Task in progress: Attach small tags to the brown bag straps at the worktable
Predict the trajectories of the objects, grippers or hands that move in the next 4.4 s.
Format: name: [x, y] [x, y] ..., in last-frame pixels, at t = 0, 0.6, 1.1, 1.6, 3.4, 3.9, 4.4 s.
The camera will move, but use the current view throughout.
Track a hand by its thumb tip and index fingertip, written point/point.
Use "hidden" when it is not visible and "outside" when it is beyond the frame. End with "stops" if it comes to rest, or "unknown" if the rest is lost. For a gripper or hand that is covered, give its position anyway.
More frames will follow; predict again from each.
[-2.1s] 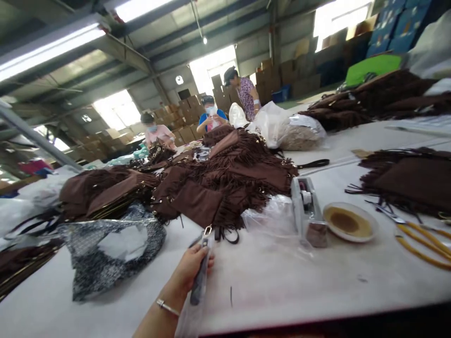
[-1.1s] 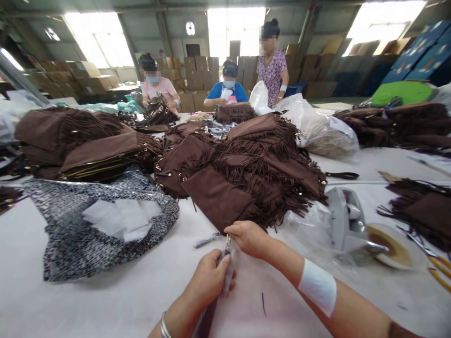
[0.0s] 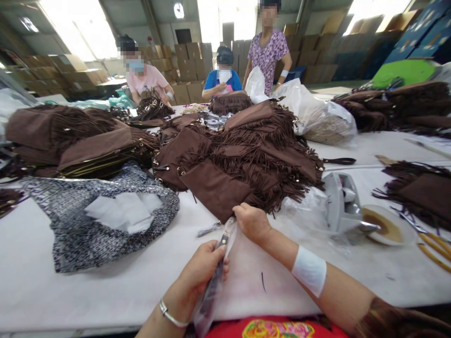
long clear plastic sleeve: [213, 280] [217, 278] [219, 252] [213, 270] [223, 244] hidden hidden
left hand: [230, 246]/[225, 252] [229, 269]/[222, 275] unknown
right hand: [238, 215]/[236, 217] [234, 232]/[237, 235] [236, 243]/[229, 238] [228, 241]/[226, 240] [334, 219]/[327, 213] [366, 216]/[365, 219] [365, 237]/[363, 241]

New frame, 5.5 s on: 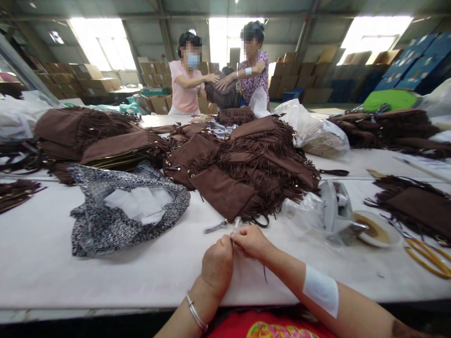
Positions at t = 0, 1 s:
long clear plastic sleeve: [227, 258] [221, 269]
left hand: [224, 245]/[227, 244] [233, 239]/[233, 246]

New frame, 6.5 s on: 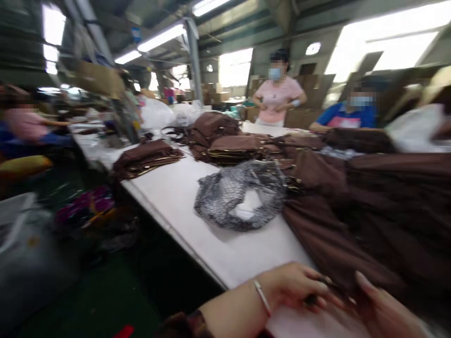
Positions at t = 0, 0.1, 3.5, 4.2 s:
brown fringed bag with wrist strap: [331, 239] [335, 237] hidden [326, 219]

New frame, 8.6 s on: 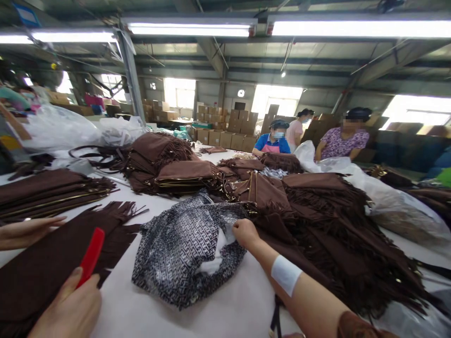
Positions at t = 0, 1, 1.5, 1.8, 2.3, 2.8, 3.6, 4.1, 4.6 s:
brown fringed bag with wrist strap: [300, 258] [306, 260] [313, 264] [316, 266] [318, 266] [319, 277] [312, 272] [325, 278] [320, 269]
small clear plastic sleeve: [229, 230] outside outside outside outside outside outside outside outside
left hand: [132, 271]/[150, 268] outside outside outside outside outside [310, 326]/[306, 328] outside/[324, 337] outside/[325, 322]
right hand: [235, 230]/[234, 234] outside unknown

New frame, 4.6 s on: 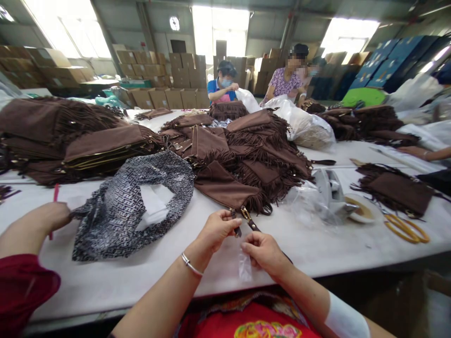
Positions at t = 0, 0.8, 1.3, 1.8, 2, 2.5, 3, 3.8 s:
small clear plastic sleeve: [245, 263] [245, 261] [246, 260] [239, 265] [240, 264] [245, 265] [243, 265] [236, 255]
left hand: [245, 220]/[236, 218] [245, 219]/[236, 217] [243, 230]/[238, 224] [235, 236]/[231, 238] [235, 235]/[229, 237] [238, 238]/[233, 241] [239, 230]/[232, 233] [234, 228]/[231, 237]
right hand: [241, 244]/[246, 248] [244, 242]/[248, 247] [245, 247]/[246, 253] [241, 254]/[240, 258] [240, 257]/[236, 262] [245, 253]/[245, 259] [242, 249]/[242, 253] [236, 239]/[238, 243]

